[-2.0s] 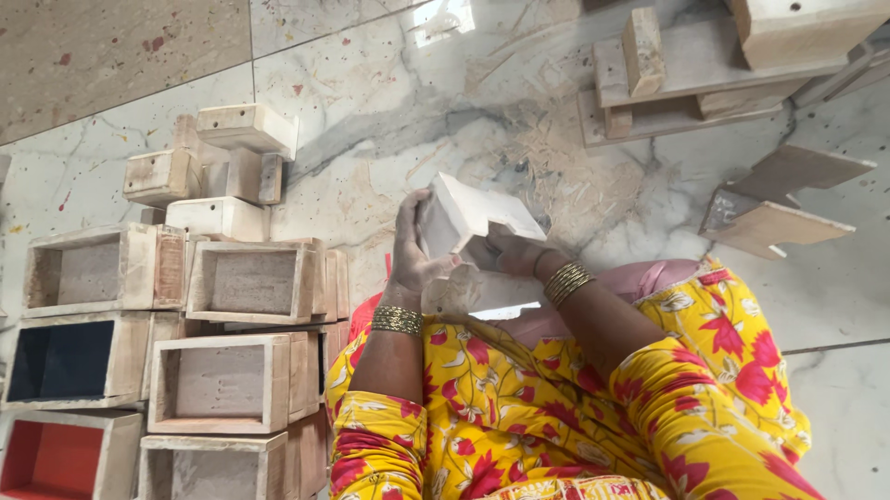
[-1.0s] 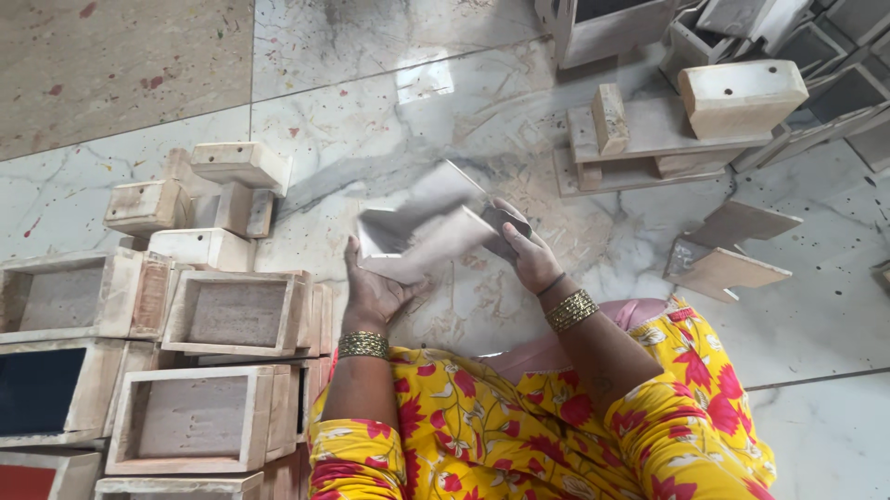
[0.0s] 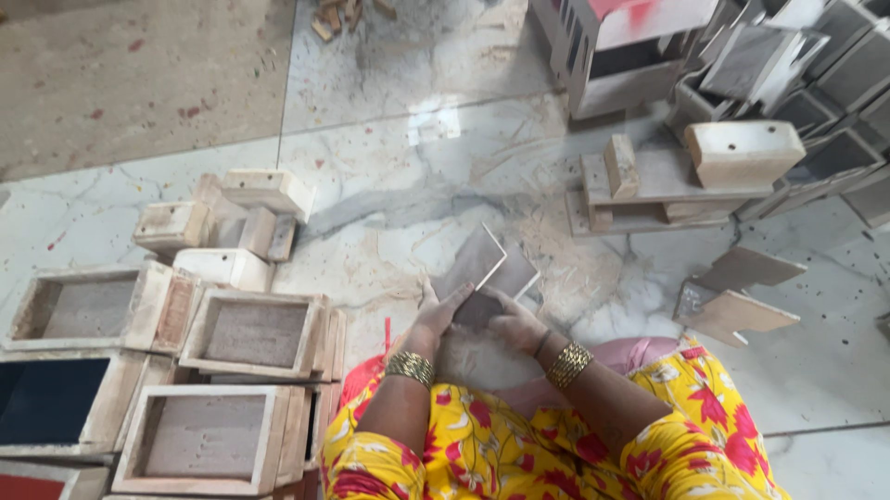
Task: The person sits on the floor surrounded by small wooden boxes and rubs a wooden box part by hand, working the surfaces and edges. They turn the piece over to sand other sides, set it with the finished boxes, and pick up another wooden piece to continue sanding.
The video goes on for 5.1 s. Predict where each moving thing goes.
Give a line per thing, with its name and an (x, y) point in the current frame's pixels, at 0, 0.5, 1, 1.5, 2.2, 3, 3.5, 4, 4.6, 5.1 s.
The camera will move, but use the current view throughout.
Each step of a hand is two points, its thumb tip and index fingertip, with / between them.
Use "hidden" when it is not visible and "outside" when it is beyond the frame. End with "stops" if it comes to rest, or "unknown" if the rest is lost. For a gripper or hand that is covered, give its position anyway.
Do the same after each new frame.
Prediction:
U-shaped notched wooden box part: (487, 275) (495, 280) (494, 265) (491, 267) (480, 266) (470, 291) (461, 277) (463, 256) (376, 246) (312, 259)
dark sandpaper piece: (476, 310) (490, 307) (492, 305) (488, 304) (495, 281) (505, 248) (521, 245) (534, 250) (459, 257) (402, 263)
left hand: (471, 282)/(422, 276) (486, 302)/(443, 269) (491, 306)/(456, 269) (492, 316)/(458, 271) (496, 294)/(458, 260) (459, 271)/(458, 289) (437, 264)/(438, 263) (497, 294)/(489, 258) (501, 280)/(438, 227) (525, 298)/(472, 235)
right hand: (487, 322)/(471, 286) (486, 327)/(475, 316) (495, 312)/(472, 279) (489, 310)/(472, 282) (471, 302)/(459, 273) (525, 269)/(501, 238) (527, 258)/(527, 229) (543, 231)/(516, 238) (440, 238)/(425, 228) (352, 281)/(341, 269)

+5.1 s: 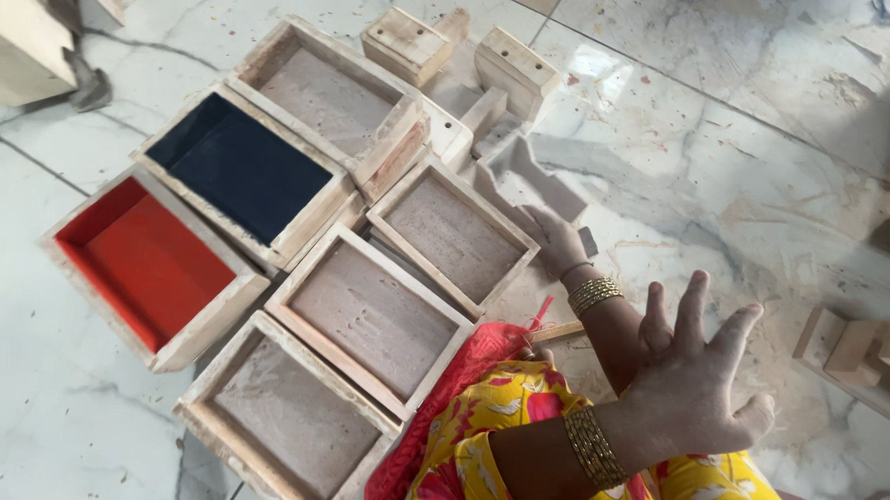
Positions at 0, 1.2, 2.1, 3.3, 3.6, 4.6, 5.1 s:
U-shaped notched wooden box part: (528, 185) (512, 194) stops
U-shaped notched wooden box part: outside outside outside (610, 305) (618, 310) (620, 312) (612, 315)
dark sandpaper piece: (585, 242) (591, 260) hidden hidden (660, 337) (646, 334) (649, 333)
left hand: (767, 415)/(751, 303) (734, 431)/(737, 350) (629, 358)/(619, 305) (619, 355)/(646, 278) (609, 361)/(617, 260) (609, 364)/(636, 265) (589, 375)/(627, 267)
right hand: (522, 222)/(518, 201) (575, 267)/(590, 247) outside (649, 343)/(660, 304) (645, 347)/(651, 297) (632, 350)/(651, 316) (641, 350)/(646, 321)

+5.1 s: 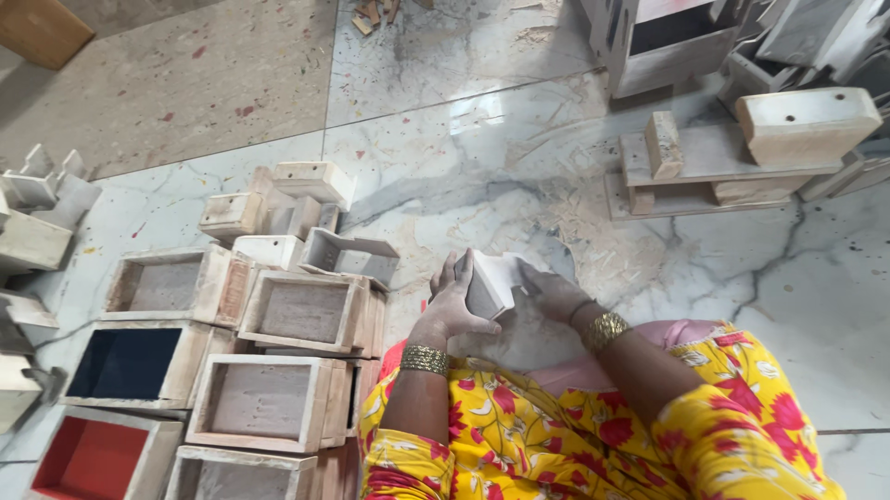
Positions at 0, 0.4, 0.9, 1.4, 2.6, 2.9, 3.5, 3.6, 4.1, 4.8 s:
U-shaped notched wooden box part: (491, 283) (495, 280) (502, 291) (499, 268) (517, 298) (517, 307) (500, 291) (505, 295) (475, 297) (491, 278)
dark sandpaper piece: (524, 276) (533, 277) (530, 264) (529, 253) (536, 272) (536, 282) (524, 271) (522, 275) (500, 280) (473, 273)
left hand: (497, 338)/(468, 246) (500, 329)/(460, 241) (504, 279)/(465, 247) (478, 270)/(475, 265) (527, 323)/(497, 255) (521, 359)/(518, 268) (497, 295)/(456, 255) (511, 305)/(463, 257) (470, 344)/(428, 268) (501, 314)/(467, 246)
right hand: (523, 293)/(521, 269) (535, 295)/(523, 266) (541, 281)/(514, 249) (536, 287)/(522, 252) (533, 268)/(524, 268) (530, 281)/(508, 274) (531, 267)/(531, 249) (517, 278)/(515, 262) (502, 285)/(506, 257) (485, 289)/(468, 255)

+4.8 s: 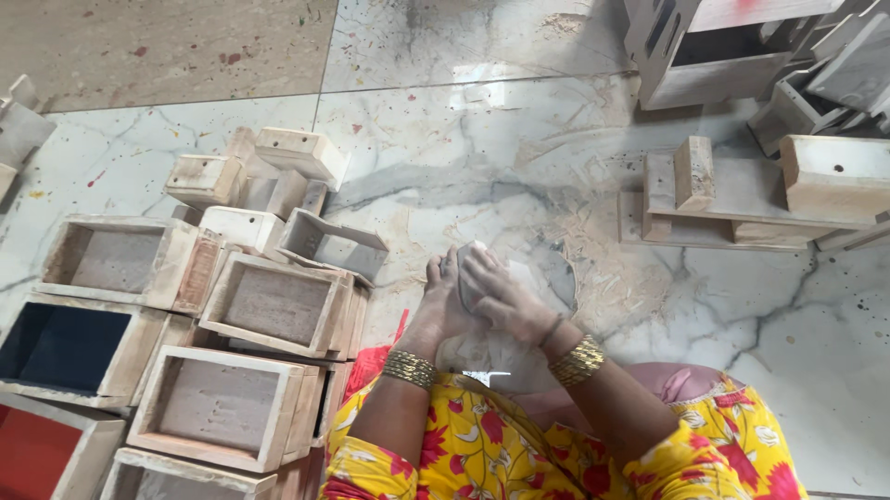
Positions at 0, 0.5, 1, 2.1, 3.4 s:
U-shaped notched wooden box part: (487, 285) (478, 280) (513, 295) (487, 260) (470, 302)
dark sandpaper piece: (469, 278) (487, 276) (498, 266) hidden hidden
left hand: (489, 320)/(463, 244) (493, 326)/(456, 237) (501, 335)/(493, 261) (439, 248)/(457, 242) (467, 269)/(466, 276)
right hand: (479, 296)/(466, 258) (482, 284)/(489, 257) (495, 282)/(489, 249) (503, 290)/(494, 280) (489, 286)/(488, 251)

